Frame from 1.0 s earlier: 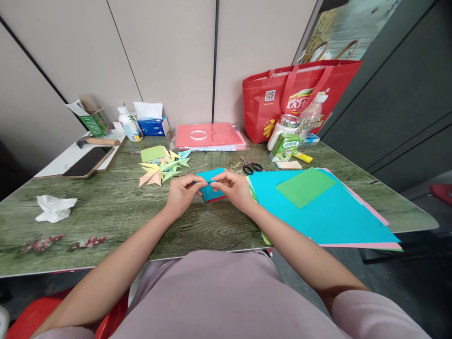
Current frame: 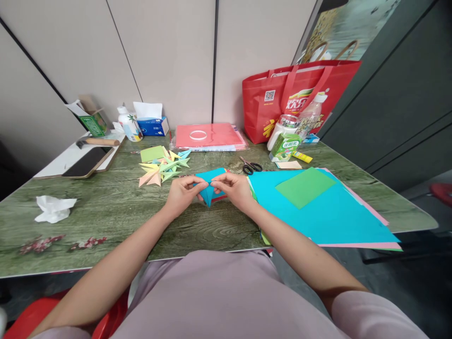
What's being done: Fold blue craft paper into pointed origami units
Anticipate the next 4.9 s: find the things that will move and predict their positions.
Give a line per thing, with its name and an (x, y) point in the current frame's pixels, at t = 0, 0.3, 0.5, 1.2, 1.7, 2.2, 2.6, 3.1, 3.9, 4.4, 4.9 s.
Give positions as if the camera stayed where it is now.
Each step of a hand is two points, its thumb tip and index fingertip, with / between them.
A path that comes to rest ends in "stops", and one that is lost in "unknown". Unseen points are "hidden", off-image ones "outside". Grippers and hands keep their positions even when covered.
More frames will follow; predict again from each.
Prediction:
folded blue origami unit: (208, 189) (207, 183) (208, 183) (207, 176) stops
left hand: (209, 185)/(207, 187) (208, 185)/(207, 188) (206, 185)/(209, 186) (208, 182)/(203, 176) (211, 187)/(208, 186) (210, 187)/(208, 188) (211, 186)/(208, 191) (211, 186)/(208, 192) (207, 184)/(204, 184) (208, 185)/(205, 186) (209, 185)/(203, 178)

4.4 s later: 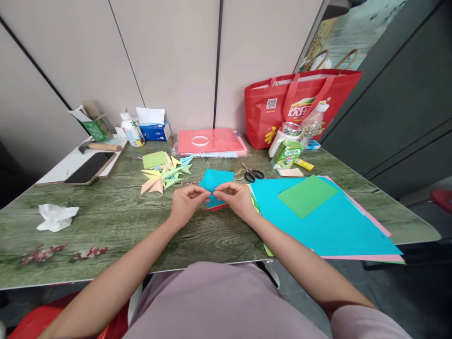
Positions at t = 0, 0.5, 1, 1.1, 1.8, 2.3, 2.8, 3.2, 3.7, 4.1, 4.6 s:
folded blue origami unit: (211, 186) (210, 186) (206, 187) (206, 187) (204, 191) (204, 191) (204, 190) (203, 192) (205, 196) (205, 197) (208, 194)
right hand: (213, 193)/(216, 191) (214, 194)/(217, 191) (214, 193)/(215, 190) (214, 193)/(215, 192) (216, 195)/(216, 190) (215, 196)/(215, 192) (216, 195)/(215, 191) (215, 198)/(215, 194) (213, 194)/(212, 202) (212, 198)/(217, 207) (214, 194)/(213, 201)

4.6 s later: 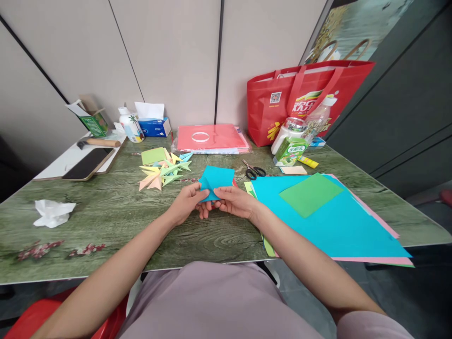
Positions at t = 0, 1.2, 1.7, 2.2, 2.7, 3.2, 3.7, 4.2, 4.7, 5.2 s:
right hand: (213, 191)/(212, 199) (211, 194)/(214, 203) (212, 191)/(217, 199) (211, 193)/(215, 190) (209, 199)/(214, 193) (211, 198)/(215, 188) (212, 190)/(220, 193) stops

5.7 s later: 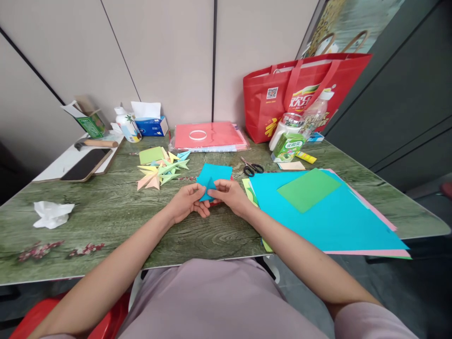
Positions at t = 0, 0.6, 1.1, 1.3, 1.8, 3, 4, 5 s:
left hand: (209, 188)/(206, 195) (210, 189)/(206, 196) (212, 195)/(206, 200) (210, 188)/(206, 194) (211, 191)/(208, 193) (210, 193)/(207, 188) stops

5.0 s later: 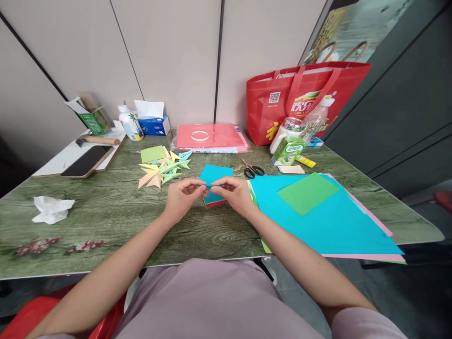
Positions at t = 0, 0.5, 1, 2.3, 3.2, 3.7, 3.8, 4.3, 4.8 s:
left hand: (208, 189)/(207, 186) (210, 190)/(209, 187) (211, 190)/(213, 190) (211, 191)/(214, 190) (213, 191)/(213, 195) (212, 191)/(212, 197) (211, 190)/(211, 195) (210, 189)/(212, 191) (213, 191)/(215, 197)
right hand: (212, 190)/(212, 186) (211, 190)/(211, 189) (211, 191)/(210, 190) (214, 186)/(212, 181) (212, 189)/(211, 186) (212, 189)/(213, 190) (215, 185)/(214, 188) (222, 175)/(225, 185) (213, 185)/(217, 188)

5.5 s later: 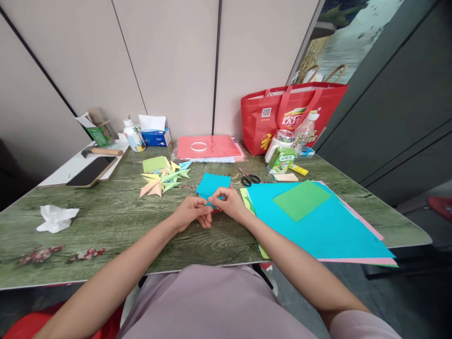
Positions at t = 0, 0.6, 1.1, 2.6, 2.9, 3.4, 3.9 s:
folded blue origami unit: (211, 202) (208, 193) (191, 174) stops
small blue paper square: (213, 186) (213, 186) (213, 186) (203, 185) (206, 188) (208, 195) (209, 195)
left hand: (216, 210)/(210, 215) (213, 200)/(209, 190) (189, 179)/(189, 180) (203, 196)/(193, 172) (205, 194)/(199, 176) (208, 197)/(205, 185) (207, 196)/(205, 187)
right hand: (207, 198)/(213, 202) (213, 189)/(214, 191) (219, 191)/(218, 185) (211, 197)/(208, 195) (213, 193)/(215, 192) (216, 191)/(217, 182) (214, 193)/(217, 187)

